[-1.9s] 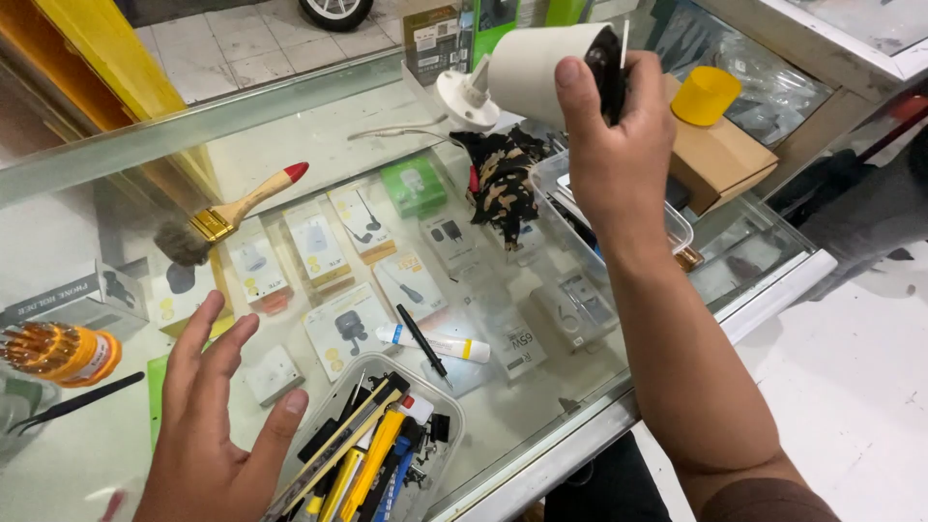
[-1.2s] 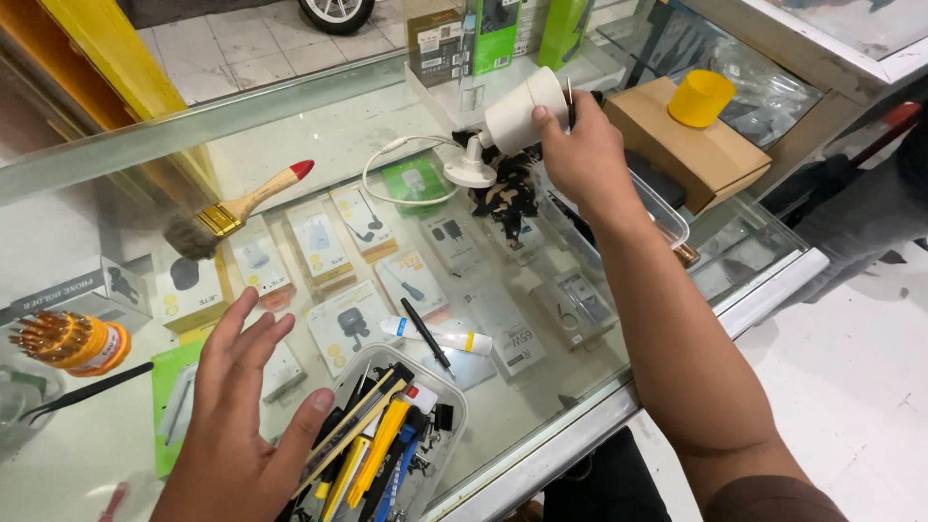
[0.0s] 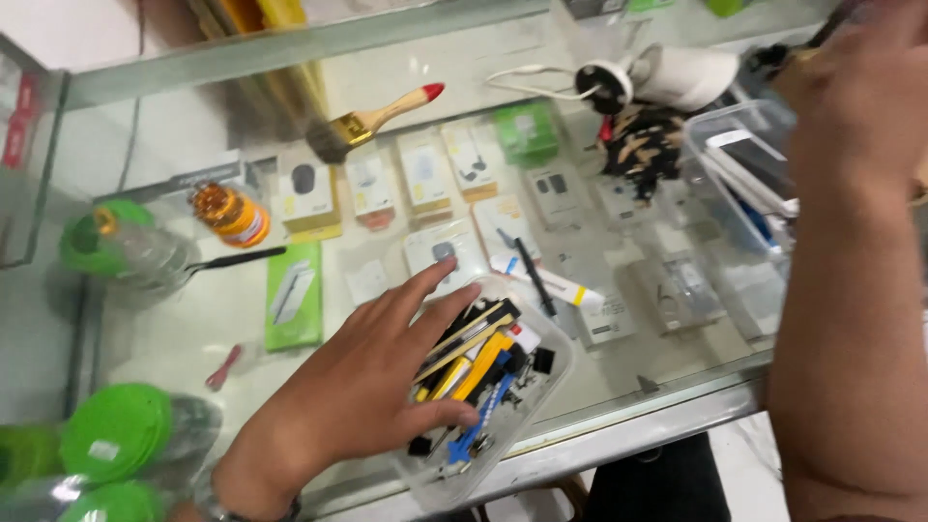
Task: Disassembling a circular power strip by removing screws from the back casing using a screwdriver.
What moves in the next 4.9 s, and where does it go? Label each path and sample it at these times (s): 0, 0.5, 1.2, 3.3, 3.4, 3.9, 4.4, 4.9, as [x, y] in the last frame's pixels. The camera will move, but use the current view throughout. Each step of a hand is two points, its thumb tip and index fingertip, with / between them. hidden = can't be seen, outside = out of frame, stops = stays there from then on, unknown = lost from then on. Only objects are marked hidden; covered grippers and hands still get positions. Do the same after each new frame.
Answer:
clear plastic tub of tools: [471, 380] [474, 382] [349, 317] [402, 341] stops
small black screwdriver with pink cap: hidden hidden [557, 197] hidden hidden [589, 204] [585, 205] [582, 207]
black curved tweezers: [238, 258] [238, 258] [238, 258] [231, 255] [237, 256] [262, 258] [403, 255] [368, 216]
left hand: [476, 416]/[476, 290] [500, 470]/[492, 303] [367, 409]/[368, 253] [174, 302]/[180, 277] [205, 287]/[199, 265] [232, 275]/[237, 280] [386, 272]/[377, 254] [352, 245]/[343, 229]
right hand: [846, 32]/[847, 28] [910, 38]/[864, 62] [545, 198]/[556, 199] unknown

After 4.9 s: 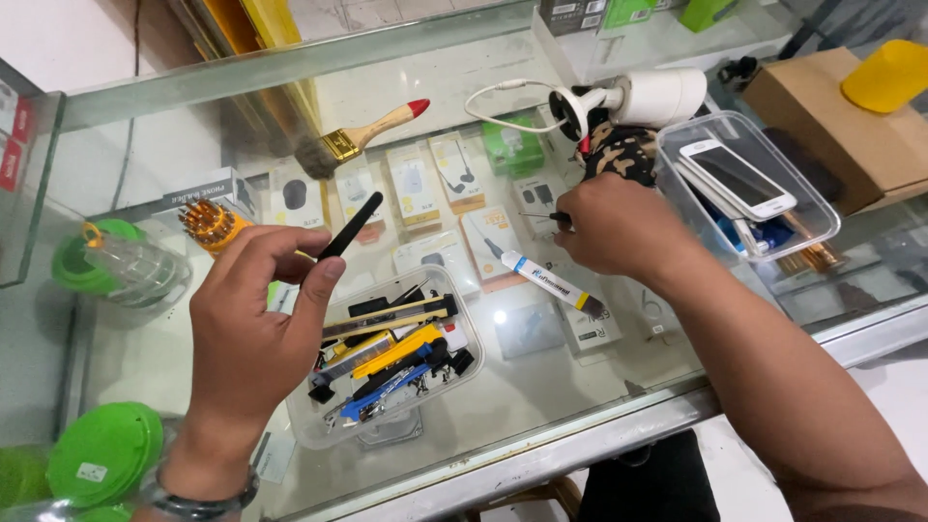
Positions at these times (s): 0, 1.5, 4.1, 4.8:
small black screwdriver with pink cap: [560, 218] [701, 127] hidden [605, 170]
black curved tweezers: [348, 232] [375, 251] hidden hidden
left hand: [332, 260]/[323, 245] [361, 279]/[358, 267] [133, 357]/[134, 345] outside
right hand: [564, 237]/[585, 233] [699, 144]/[706, 152] [595, 92]/[597, 123] [575, 167]/[583, 161]

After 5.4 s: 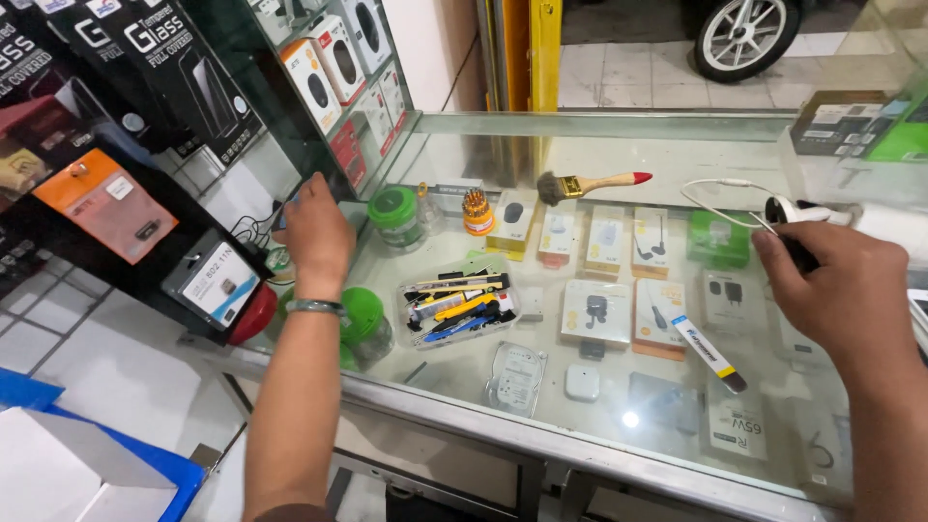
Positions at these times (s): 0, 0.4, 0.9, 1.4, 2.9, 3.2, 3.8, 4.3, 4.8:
small black screwdriver with pink cap: [790, 248] [797, 244] [771, 243] [745, 243] [765, 227] [726, 266] [712, 248] [748, 241] [788, 286]
round black and blue power strip: [302, 206] [479, 149] [662, 221] [637, 238] [657, 260] [638, 288] [618, 296] [597, 316] [617, 291]
left hand: [330, 221]/[317, 177] [445, 178]/[417, 126] [603, 229]/[610, 201] [594, 257]/[586, 221] [592, 257]/[635, 280] [624, 297]/[636, 275] [615, 282]/[614, 254] [615, 283]/[610, 275] [620, 283]/[632, 252]
right hand: [764, 239]/[773, 234] [774, 239]/[777, 237] [756, 230]/[732, 238] [731, 247]/[715, 242] [750, 227]/[725, 253] [704, 257]/[679, 252] [711, 253]/[699, 234] [758, 252]/[761, 243] [778, 277]/[771, 271]

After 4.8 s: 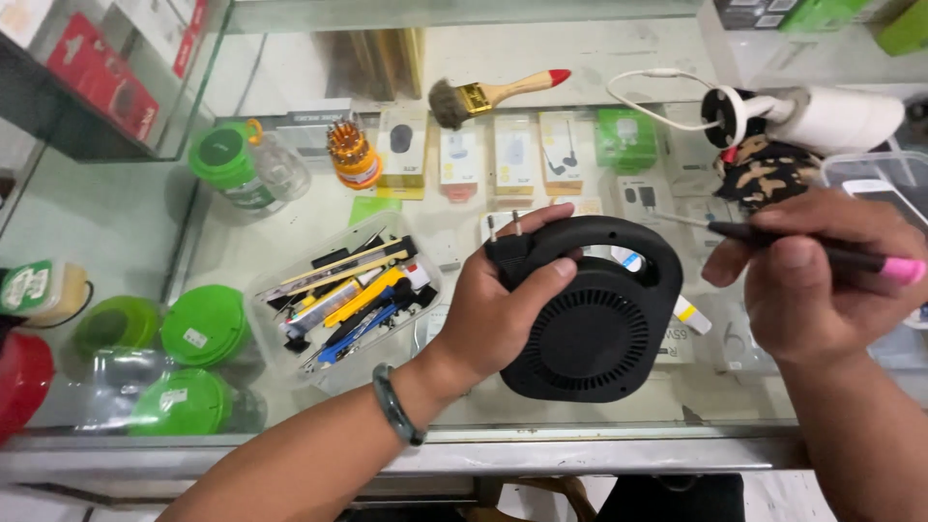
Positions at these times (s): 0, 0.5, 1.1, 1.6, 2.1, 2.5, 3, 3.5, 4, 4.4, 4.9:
small black screwdriver with pink cap: [798, 246] [730, 285] [658, 249] [632, 259] [622, 252] [616, 266] [620, 250] [623, 253] [616, 265] [649, 238] [782, 219]
round black and blue power strip: [590, 315] [596, 320] [587, 363] [586, 380] [594, 377] [595, 381] [587, 382] [588, 381] [587, 383] [581, 379] [605, 358]
left hand: [568, 265]/[573, 210] [574, 273]/[575, 219] [572, 284]/[547, 231] [564, 299]/[577, 272] [585, 291]/[595, 259] [586, 298]/[598, 267] [578, 292]/[595, 274] [588, 299]/[600, 273] [577, 297]/[597, 260] [571, 292]/[583, 267] [573, 284]/[605, 252]
right hand: [791, 239]/[763, 221] [703, 277]/[705, 257] [617, 260]/[637, 249] [600, 276]/[609, 275] [603, 269]/[605, 264] [607, 276]/[625, 254] [607, 252]/[614, 215] [597, 260]/[616, 202] [602, 271]/[600, 231] [627, 238]/[663, 175] [815, 208]/[883, 139]

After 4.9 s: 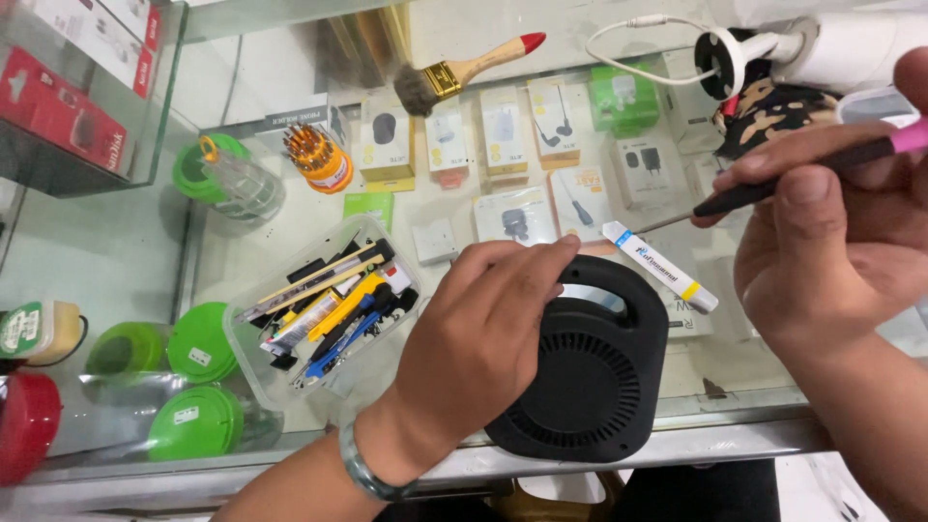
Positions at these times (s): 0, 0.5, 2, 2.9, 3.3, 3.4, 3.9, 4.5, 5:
small black screwdriver with pink cap: [783, 181] [693, 141] [609, 213] stops
round black and blue power strip: [580, 362] [550, 351] [562, 370] [556, 364] [551, 359] [550, 357] [552, 355] [563, 360] [558, 367]
long amber-handled screwdriver: hidden outside outside hidden hidden hidden [666, 154] [759, 196] [681, 229]
left hand: [542, 282]/[572, 245] [515, 267]/[526, 229] [511, 284]/[525, 265] [514, 277]/[525, 260] [511, 275]/[523, 254] [509, 273]/[521, 251] [514, 276]/[525, 261] [524, 273]/[533, 257] [527, 277]/[530, 261]
right hand: [818, 167]/[899, 74] [694, 134]/[710, 45] outside unknown

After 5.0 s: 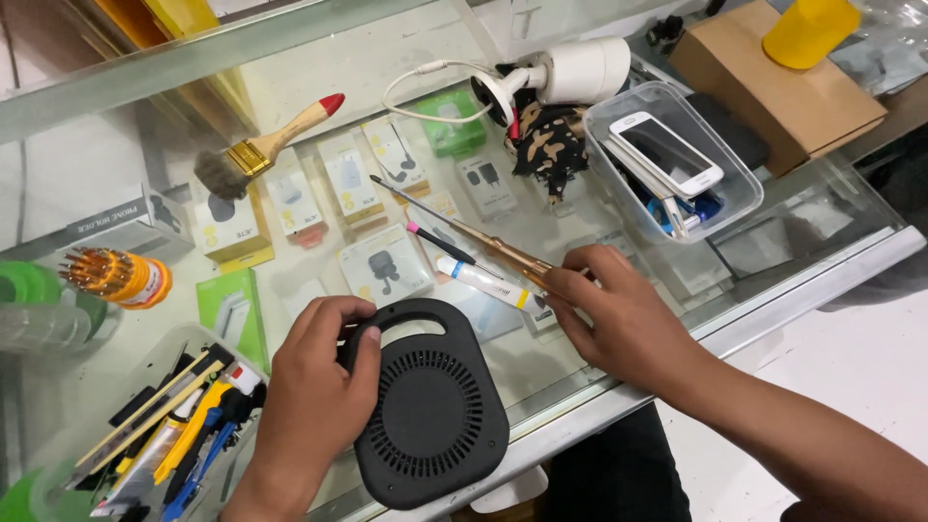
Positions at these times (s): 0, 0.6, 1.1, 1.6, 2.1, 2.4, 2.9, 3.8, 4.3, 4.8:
small black screwdriver with pink cap: [442, 244] [440, 225] [450, 230] [429, 266] [423, 306] [418, 314] [402, 324] hidden hidden hidden
round black and blue power strip: [425, 405] [428, 400] [421, 401] [423, 414] [418, 384] [416, 380] [422, 410] [428, 434] [426, 438] [425, 429]
long amber-handled screwdriver: [493, 246] [466, 233] stops
left hand: [372, 330]/[374, 313] [375, 329]/[377, 314] [368, 331]/[377, 313] [387, 345]/[389, 318] [389, 340]/[395, 318] [388, 338]/[393, 319] [388, 339]/[397, 325] [376, 355]/[375, 315] [385, 356]/[373, 322] [389, 342]/[365, 289]
right hand: [550, 301]/[546, 283] [477, 262]/[473, 267] [449, 240]/[458, 228] [421, 281]/[413, 211] [444, 311]/[415, 272] [450, 320]/[413, 294] [406, 343]/[385, 296] [382, 342]/[372, 326] [380, 341]/[366, 340] [391, 335]/[371, 325]

